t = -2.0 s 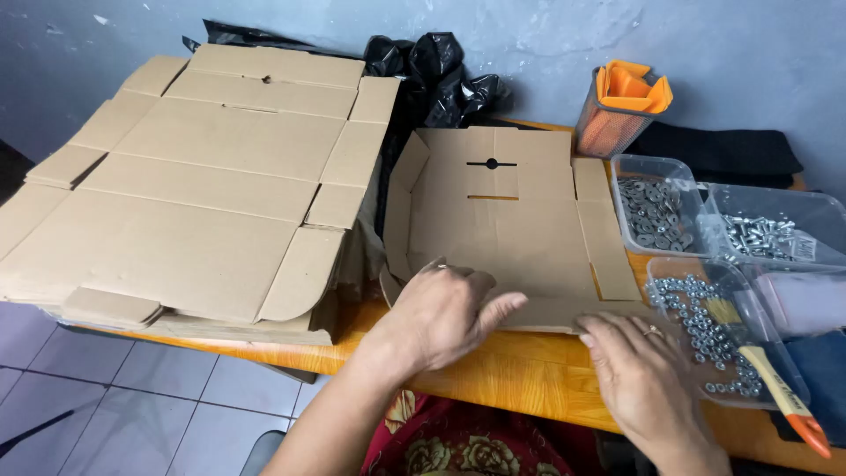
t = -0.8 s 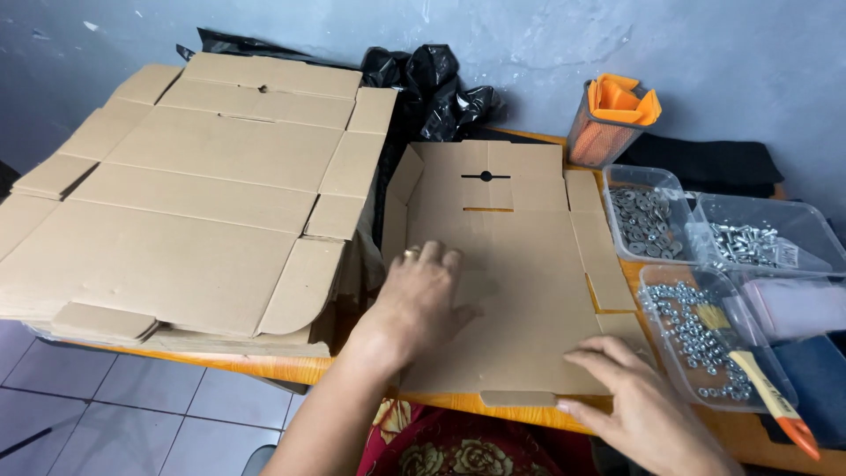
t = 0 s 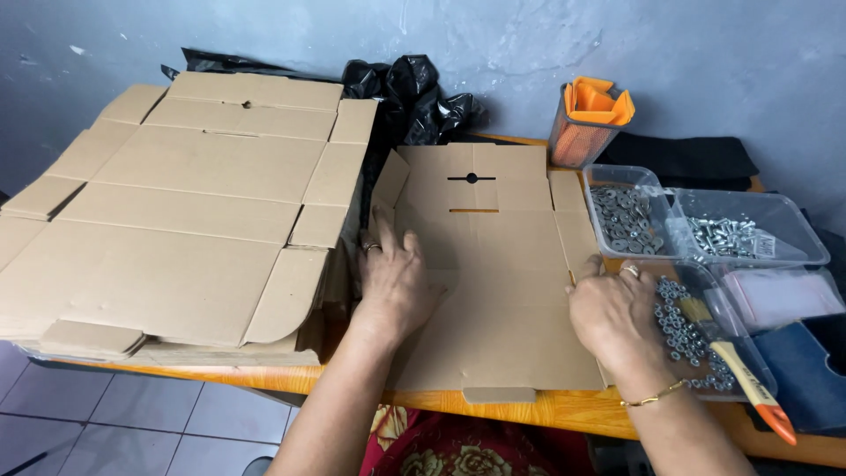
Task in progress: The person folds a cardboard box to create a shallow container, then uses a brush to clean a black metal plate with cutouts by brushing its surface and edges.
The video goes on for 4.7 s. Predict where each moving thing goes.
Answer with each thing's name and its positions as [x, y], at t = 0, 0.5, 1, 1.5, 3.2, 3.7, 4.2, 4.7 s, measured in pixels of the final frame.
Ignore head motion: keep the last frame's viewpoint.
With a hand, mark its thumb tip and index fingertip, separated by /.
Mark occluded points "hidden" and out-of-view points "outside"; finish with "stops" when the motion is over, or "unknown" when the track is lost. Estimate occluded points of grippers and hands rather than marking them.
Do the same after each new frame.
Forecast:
brown folding cardboard box: [489, 275] [487, 272] [491, 266] [505, 259] [544, 170] [532, 164] [517, 152] [485, 223]
left hand: [442, 293]/[405, 240] [436, 282]/[394, 225] [410, 266]/[401, 255] [385, 263]/[373, 210] [305, 264]/[449, 263] [437, 248]/[398, 269] [460, 228]/[455, 165] [428, 254]/[412, 207]
right hand: [566, 291]/[600, 263] [571, 264]/[596, 233] [577, 282]/[580, 247] [616, 258]/[612, 232] unknown

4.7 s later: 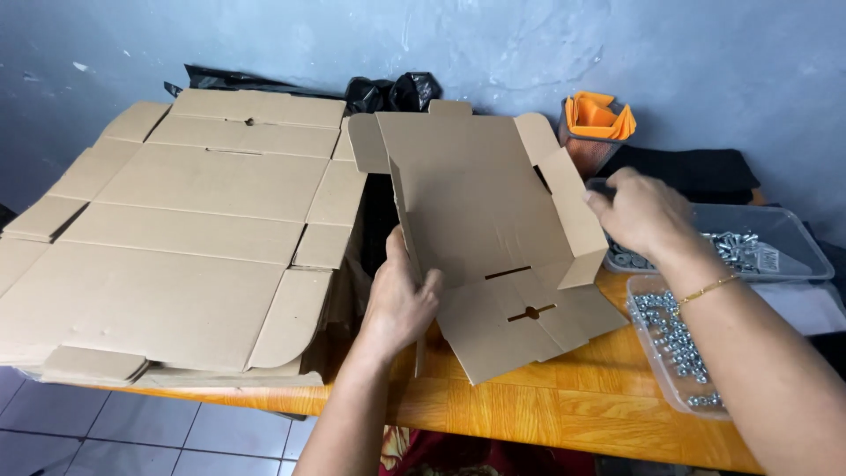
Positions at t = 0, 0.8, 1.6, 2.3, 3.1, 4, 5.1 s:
brown folding cardboard box: [486, 238] [484, 246] [489, 284] [490, 277] [485, 280] [485, 258] [498, 250]
left hand: [430, 271]/[413, 222] [457, 261]/[395, 209] [444, 270]/[402, 217] [464, 318]/[461, 299] [448, 330]/[445, 310] [463, 308]/[447, 281] [433, 301]/[431, 298]
right hand: [589, 192]/[612, 186] [578, 233]/[577, 209] [578, 293]/[565, 263] [608, 454]/[558, 377] [574, 411]/[560, 359] [582, 304]/[605, 322] [649, 360]/[636, 325]

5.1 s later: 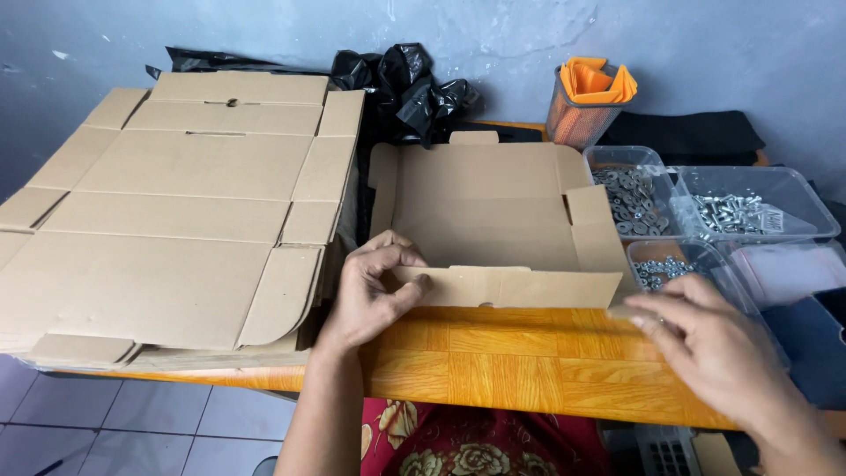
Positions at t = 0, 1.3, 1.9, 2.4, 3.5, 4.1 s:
left hand: [427, 277]/[424, 275] [444, 263]/[384, 225] [436, 269]/[395, 226] [440, 287]/[429, 250] [480, 281]/[479, 283] [476, 293]/[470, 294]
right hand: [648, 329]/[635, 295] [581, 280]/[625, 237] [577, 288]/[612, 229] [579, 298]/[578, 256] [513, 284]/[538, 287] [511, 306]/[525, 291]

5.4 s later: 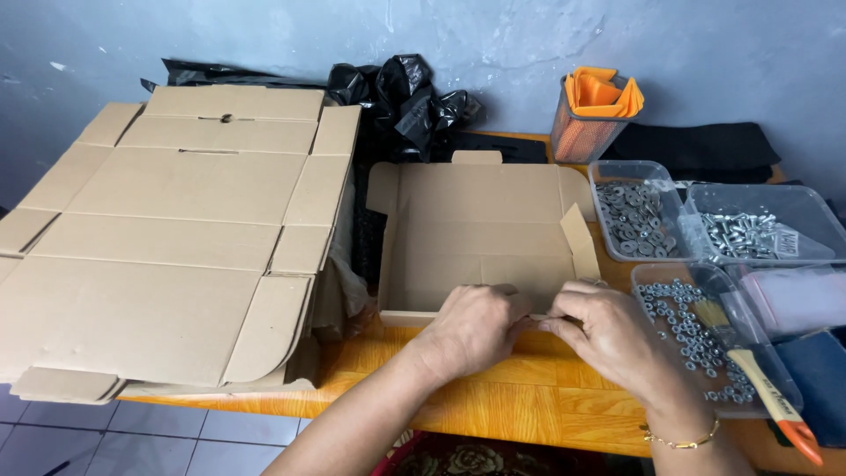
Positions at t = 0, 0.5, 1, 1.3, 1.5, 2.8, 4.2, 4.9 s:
left hand: [519, 321]/[521, 317] [452, 254]/[423, 226] [420, 243]/[383, 208] [416, 245]/[402, 241] [409, 243]/[399, 230] [406, 252]/[401, 238] [396, 246]/[394, 232] [403, 249]/[402, 232]
right hand: [544, 332]/[558, 329] [574, 259]/[589, 244] [572, 264]/[574, 240] [552, 269]/[563, 248] [549, 252]/[572, 224] [525, 208]/[538, 161] [592, 209]/[593, 188] [600, 219]/[608, 215]

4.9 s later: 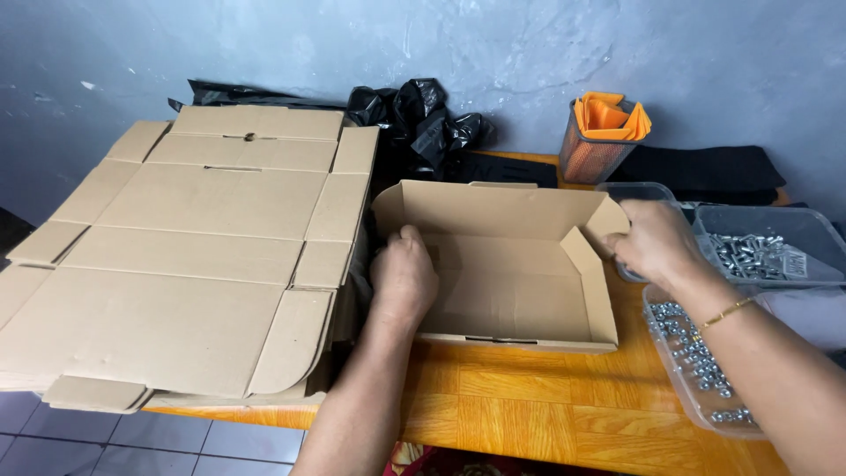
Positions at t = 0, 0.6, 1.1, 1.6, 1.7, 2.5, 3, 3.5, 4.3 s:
brown folding cardboard box: [500, 264] [512, 257] [511, 252] [512, 250] [509, 250] [506, 251] [506, 261] [506, 270] [499, 269]
left hand: [413, 265]/[413, 249] [439, 238]/[418, 226] [444, 243]/[426, 223] [433, 254]/[422, 242] [414, 256]/[417, 242] [523, 318]/[491, 315] [511, 364]/[488, 350] [525, 323]/[498, 312] [530, 324]/[494, 302]
right hand: [607, 241]/[615, 237] [617, 231]/[619, 237] [603, 223]/[619, 234] [586, 242]/[607, 241] [593, 255]/[593, 250] [538, 351]/[544, 354] [539, 289]/[527, 273] [519, 169]/[517, 173] [499, 183]/[501, 160]

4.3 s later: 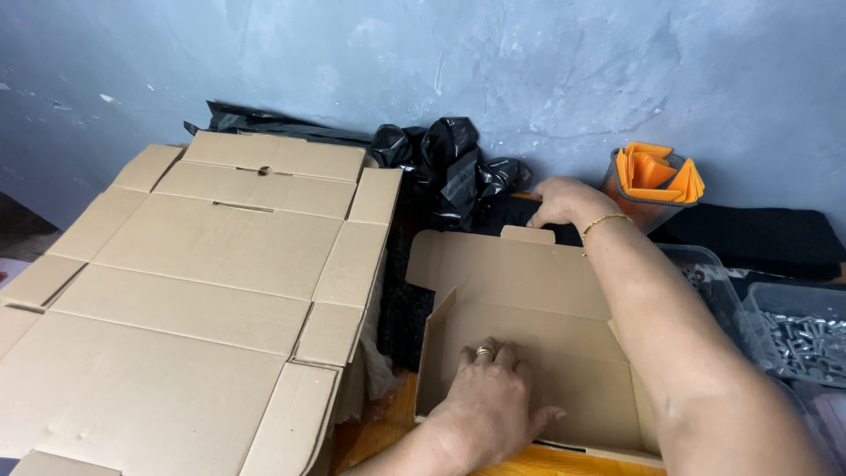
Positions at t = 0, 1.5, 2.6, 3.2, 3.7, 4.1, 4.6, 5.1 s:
brown folding cardboard box: [529, 337] [529, 338] [531, 357] [532, 356] [534, 351] [535, 345] [525, 317] [532, 331]
black metal plate with cutouts: [526, 217] [519, 217] [522, 231] [522, 230] [526, 220] [533, 210] [589, 225] [653, 333]
left hand: [562, 410]/[519, 372] [562, 411]/[520, 380] [554, 442]/[513, 391] [553, 444]/[514, 390] [551, 432]/[514, 381] [553, 473]/[522, 375] [562, 430]/[517, 392] [567, 447]/[513, 389]
right hand: [531, 229]/[533, 203] [516, 230]/[539, 226] [520, 256]/[507, 221] [518, 261]/[506, 211] [532, 244]/[514, 193] [532, 237]/[526, 189] [587, 244]/[584, 193] [664, 365]/[660, 270]

